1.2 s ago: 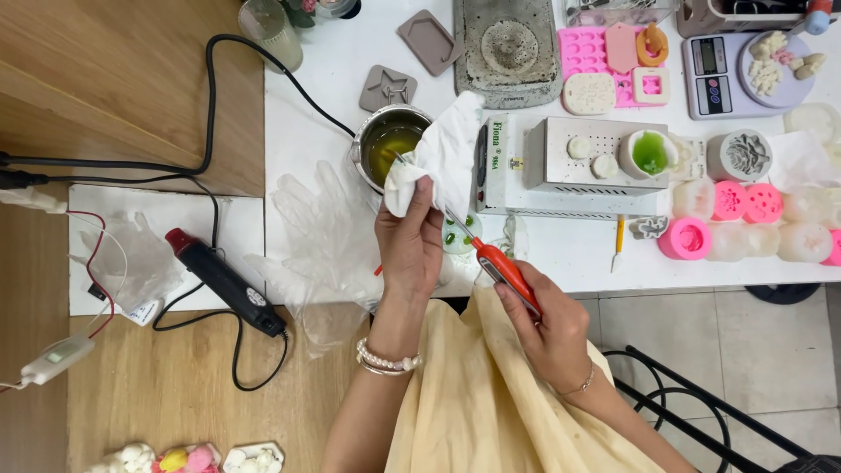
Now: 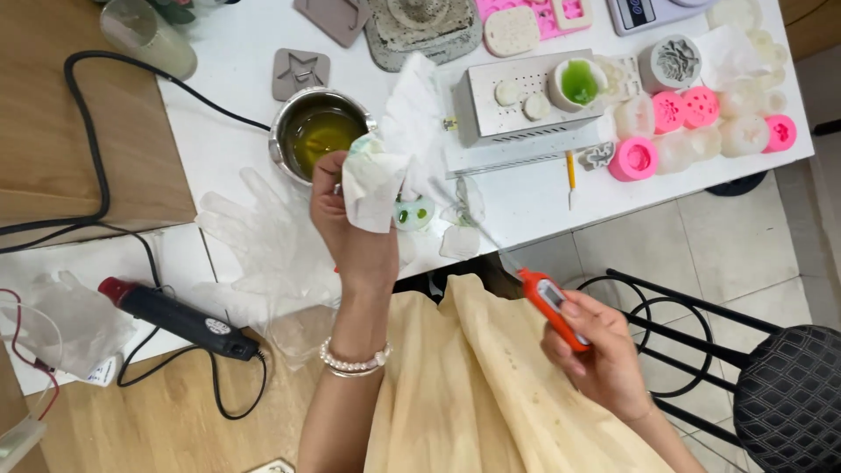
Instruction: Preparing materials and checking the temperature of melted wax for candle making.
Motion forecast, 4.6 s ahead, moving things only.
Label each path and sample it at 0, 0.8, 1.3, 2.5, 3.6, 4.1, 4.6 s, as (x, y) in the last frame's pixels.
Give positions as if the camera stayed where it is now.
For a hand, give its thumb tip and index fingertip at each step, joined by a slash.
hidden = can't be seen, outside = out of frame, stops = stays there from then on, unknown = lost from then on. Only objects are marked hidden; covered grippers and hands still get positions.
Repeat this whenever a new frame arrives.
orange digital probe thermometer: (552, 307) (798, 197) (754, 204) (748, 278) outside outside outside
white paper tissue: (392, 155) (541, 219) (518, 222) stops
thin orange probe cover: (345, 252) (345, 252) (348, 253) (422, 260) (674, 36) outside outside
left hand: (391, 175)/(365, 162) (537, 206)/(537, 200) (382, 225)/(366, 217) (448, 270)/(471, 244) (644, 178)/(657, 144) unknown
right hand: (577, 304)/(551, 307) (772, 199)/(731, 204) (718, 195)/(690, 195) (729, 280)/(710, 247) (810, 82)/(787, 85) outside outside

